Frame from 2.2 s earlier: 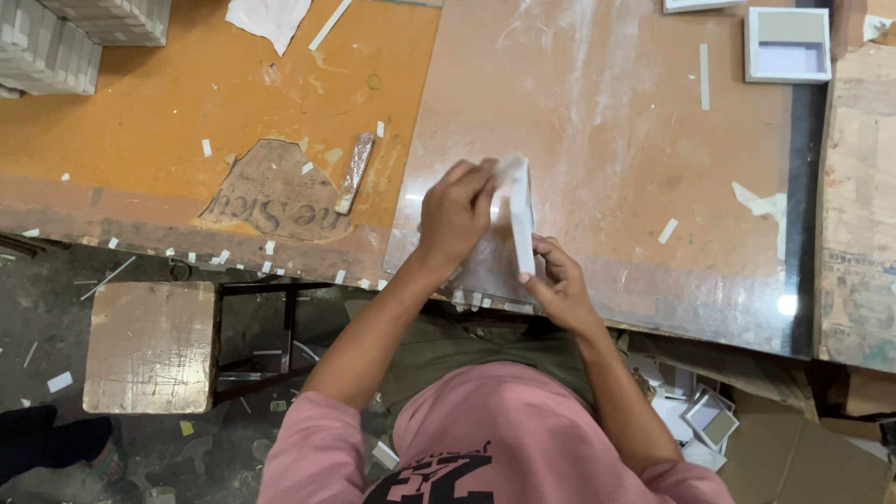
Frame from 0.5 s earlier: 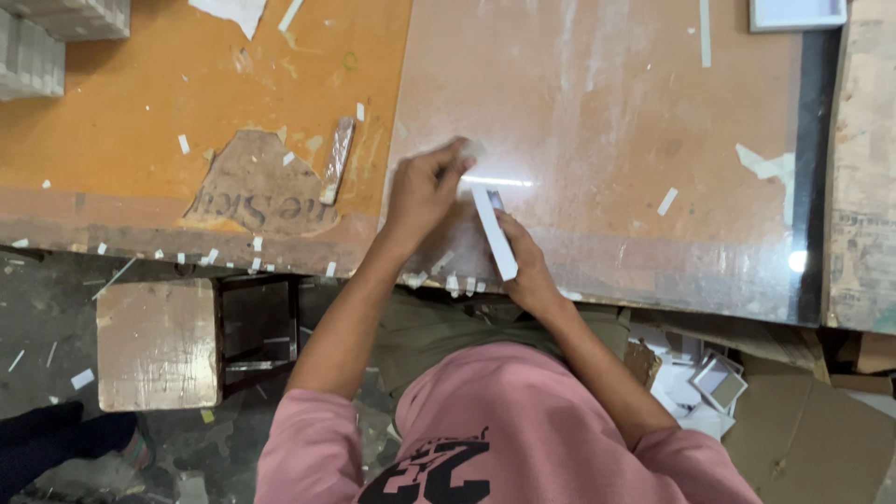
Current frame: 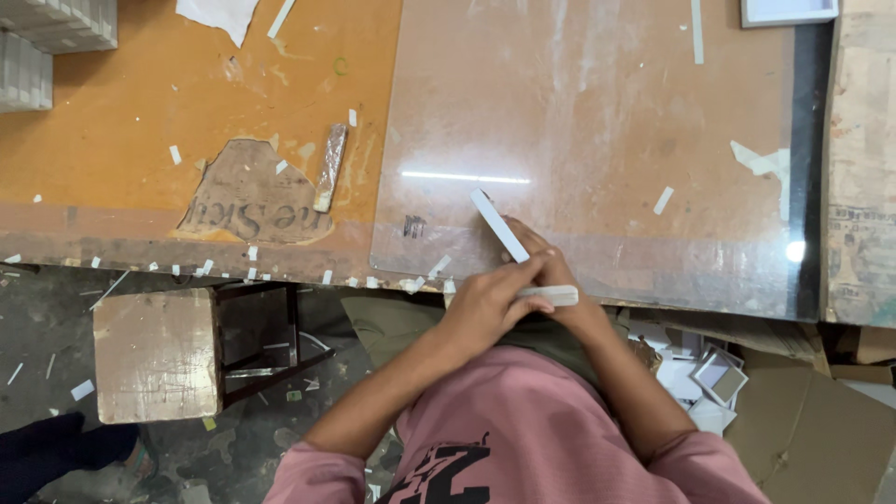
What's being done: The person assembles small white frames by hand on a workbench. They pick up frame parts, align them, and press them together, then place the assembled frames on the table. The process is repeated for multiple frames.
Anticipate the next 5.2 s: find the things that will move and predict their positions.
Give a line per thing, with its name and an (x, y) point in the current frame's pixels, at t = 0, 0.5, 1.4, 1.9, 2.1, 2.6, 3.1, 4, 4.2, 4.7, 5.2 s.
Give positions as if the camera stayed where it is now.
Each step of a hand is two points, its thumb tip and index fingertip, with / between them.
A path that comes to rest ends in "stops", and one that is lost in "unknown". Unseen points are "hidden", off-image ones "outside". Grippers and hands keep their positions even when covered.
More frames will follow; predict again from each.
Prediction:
white square box frame: (500, 228) (504, 226) (507, 216) (520, 212) (519, 215) (545, 219) (546, 199) (543, 198) (620, 269) outside hidden
white square box frame: (788, 10) (788, 10) (788, 10) (788, 10) (788, 10) (788, 10) (788, 10) (788, 10) (788, 10) (788, 10) (600, 128)
flat smoothing stick: (543, 295) (456, 151) (531, 235) (457, 197) (459, 209) (467, 244) (483, 161) (459, 240) (466, 252) (470, 233) (468, 230)
left hand: (551, 302)/(547, 254) (468, 156)/(464, 132) (515, 236)/(515, 224) (454, 209)/(445, 201) (471, 236)/(473, 220) (459, 257)/(460, 242) (545, 154)/(551, 149) (511, 252)/(524, 246) (469, 259)/(473, 247) (471, 240)/(470, 231) (465, 241)/(464, 224)
right hand: (504, 268)/(504, 220) (512, 256)/(505, 219) (523, 262)/(516, 228) (512, 277)/(515, 240) (510, 271)/(511, 242) (572, 234)/(552, 228) (499, 237)/(583, 183) (519, 244)/(578, 201) (589, 310)/(666, 273) (759, 145)/(799, 117) (558, 184)/(568, 167)

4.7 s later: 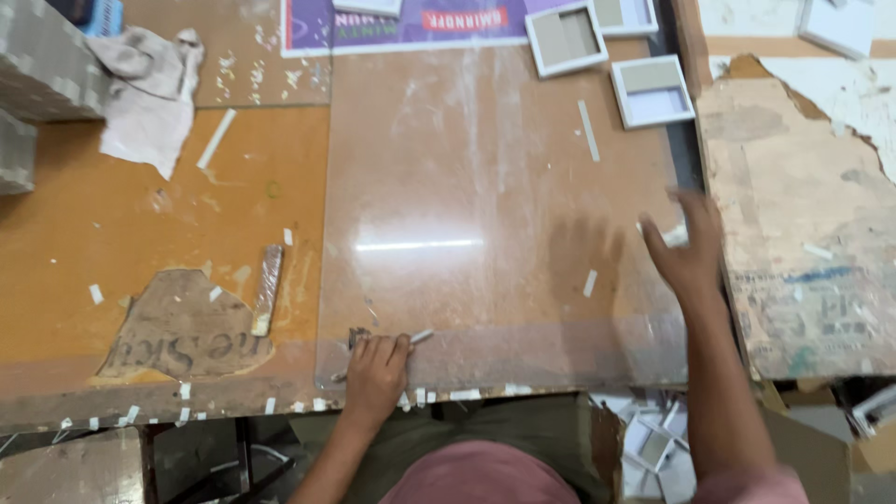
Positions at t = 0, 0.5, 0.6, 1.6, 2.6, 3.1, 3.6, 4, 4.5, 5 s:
white square box frame: (652, 92) (507, 227) (469, 282) (450, 328) (433, 358) (418, 380) (400, 344) (397, 367) (375, 395) (404, 383)
flat smoothing stick: (406, 342) (403, 339) (406, 328) (422, 404) (422, 343) (395, 341) (439, 384) (360, 327) (414, 401) (337, 319)
left hand: (408, 349)/(405, 341) (402, 350)/(398, 333) (399, 337)/(400, 320) (418, 408)/(422, 396) (425, 362)/(427, 342) (400, 350)/(386, 317) (434, 375)/(431, 366) (379, 339)/(374, 319) (446, 409)/(415, 366) (351, 315)/(350, 311)
right hand: (646, 223)/(670, 198) (485, 276)/(491, 258) (460, 334)/(459, 312) (438, 356)/(454, 331) (472, 340)/(448, 331) (440, 404)/(429, 380) (439, 371)/(439, 364) (424, 378)/(430, 367) (439, 427)/(418, 356) (447, 379)/(421, 347)

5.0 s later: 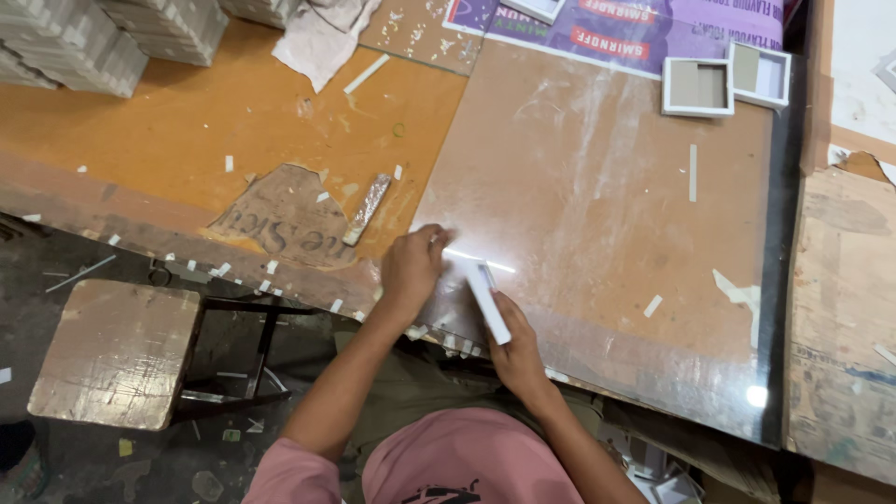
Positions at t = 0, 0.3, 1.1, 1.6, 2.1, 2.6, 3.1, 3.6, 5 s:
white square box frame: (489, 302) (498, 308) (531, 283) (533, 273) (518, 281) (673, 473) hidden hidden hidden
white square box frame: (697, 87) (697, 87) (697, 87) (697, 87) (697, 87) (697, 87) (697, 87) (591, 193) (503, 314)
white square box frame: (759, 74) (759, 74) (759, 74) (759, 74) (759, 74) (759, 74) (759, 74) (662, 169) (641, 237)
flat smoothing stick: (438, 238) (493, 297) (460, 255) (491, 265) (483, 263) (447, 270) (501, 246) (499, 251) (451, 372)
left hand: (453, 238)/(448, 237) (514, 311)/(491, 269) (486, 248)/(500, 232) (546, 278)/(553, 271) (547, 275)/(550, 270) (489, 274)/(501, 259) (528, 251)/(537, 233) (526, 248)/(531, 231) (513, 332)/(521, 301)
right hand: (500, 334)/(492, 294) (493, 353)/(493, 311) (520, 318)/(600, 277) (522, 313)/(574, 277) (513, 322)/(571, 274) (718, 486)/(794, 459) (710, 83)/(773, 49) (617, 206)/(640, 174) (503, 316)/(546, 310)

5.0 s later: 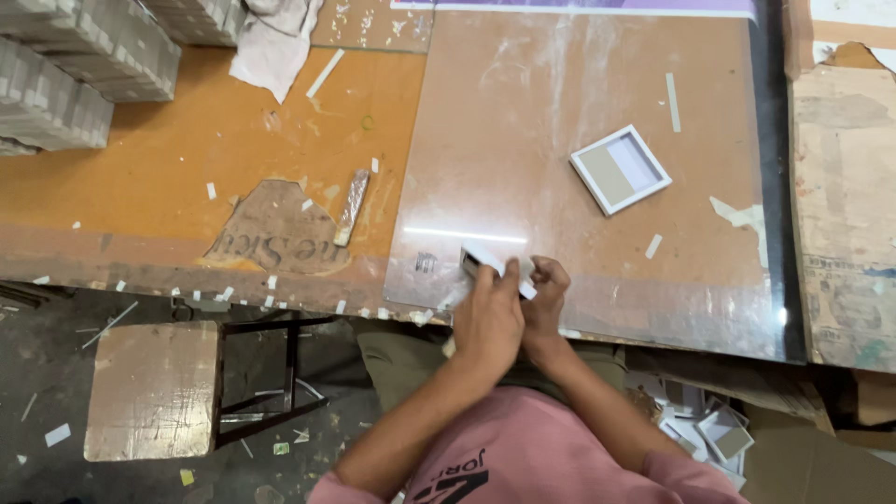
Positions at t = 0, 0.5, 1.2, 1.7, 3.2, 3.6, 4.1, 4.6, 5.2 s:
white square box frame: (497, 272) (500, 272) (513, 292) (528, 335) (502, 298) (505, 298) (472, 272) (496, 292) (487, 308)
flat smoothing stick: (456, 339) (429, 220) (487, 321) (476, 299) (499, 290) (449, 340) (484, 287) (482, 334) (462, 283)
left hand: (512, 288)/(514, 256) (447, 223)/(430, 201) (529, 309)/(530, 287) (498, 304)/(485, 289) (530, 297)/(502, 277) (507, 305)/(518, 280) (506, 298)/(494, 280) (530, 331)/(532, 303) (486, 294)/(475, 277)
right hand: (502, 277)/(542, 261) (511, 281)/(529, 267) (524, 302)/(516, 277) (528, 323)/(512, 300) (509, 347)/(519, 288) (509, 302)/(509, 270) (499, 359)/(489, 292) (490, 325)/(501, 281) (486, 329)/(486, 281)

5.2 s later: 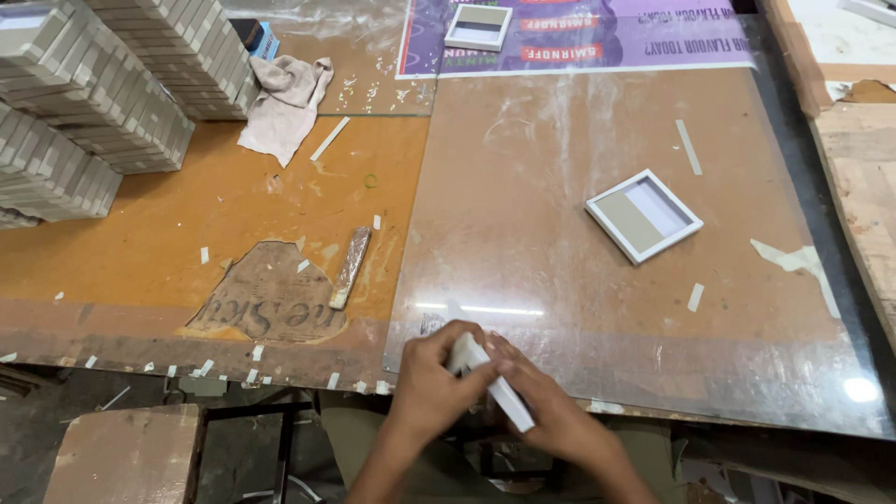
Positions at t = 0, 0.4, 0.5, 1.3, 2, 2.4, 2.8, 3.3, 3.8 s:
white square box frame: (497, 385) (514, 360) (511, 363) (533, 390) (542, 361) (567, 344) (549, 340) (549, 337) (540, 341)
flat smoothing stick: (466, 356) (518, 385) (518, 385) (494, 355) (444, 310) (474, 321) (487, 327) (479, 335) (482, 336)
left hand: (496, 368)/(482, 349) (550, 402)/(524, 360) (539, 393)/(521, 360) (516, 360)/(506, 344) (447, 321)/(441, 290) (470, 336)/(474, 305) (469, 353)/(482, 317) (466, 352)/(466, 327) (473, 352)/(463, 333)
right hand: (500, 414)/(494, 351) (514, 394)/(514, 343) (513, 389)/(514, 345) (517, 444)/(507, 359) (547, 375)/(553, 341) (569, 356)/(580, 334) (525, 399)/(559, 387) (533, 391)/(565, 388) (535, 401)/(541, 345)

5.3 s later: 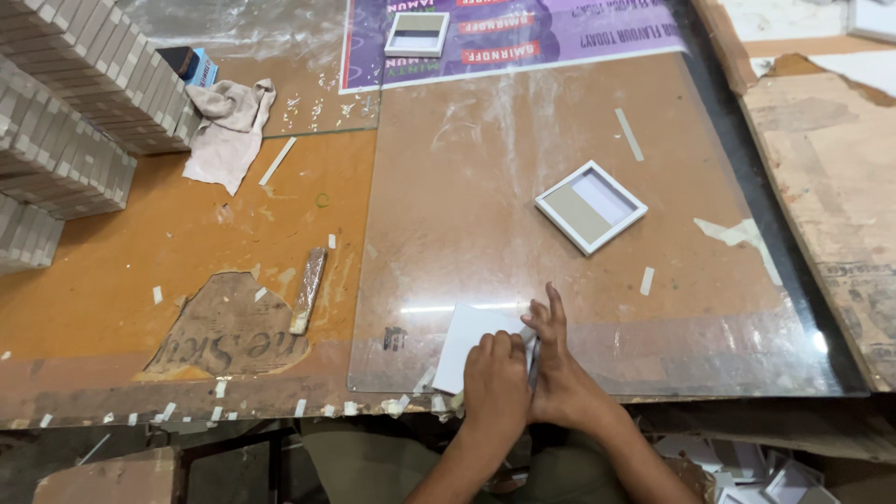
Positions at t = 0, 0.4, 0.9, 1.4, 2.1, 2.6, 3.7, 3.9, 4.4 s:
white square box frame: (483, 350) (502, 351) (497, 346) (498, 346) hidden hidden hidden hidden hidden
white square box frame: (591, 207) (591, 207) (591, 207) (591, 207) (591, 207) (586, 200) (487, 322) stops
flat smoothing stick: (497, 364) (486, 395) (481, 332) (411, 311) (393, 305) (385, 304) (391, 304) (397, 302) (396, 330)
left hand: (518, 361)/(516, 342) (496, 403)/(512, 394) (476, 342)/(475, 341) (419, 316)/(414, 322) (392, 324)/(382, 312) (389, 327)/(376, 314) (392, 330)/(383, 310) (391, 327)/(384, 307) (444, 305)/(444, 293)
right hand: (501, 414)/(525, 312) (519, 414)/(524, 315) (518, 403)/(530, 311) (517, 404)/(530, 314) (679, 445)/(703, 380) (537, 238)/(550, 208) (469, 381)/(466, 326) stops

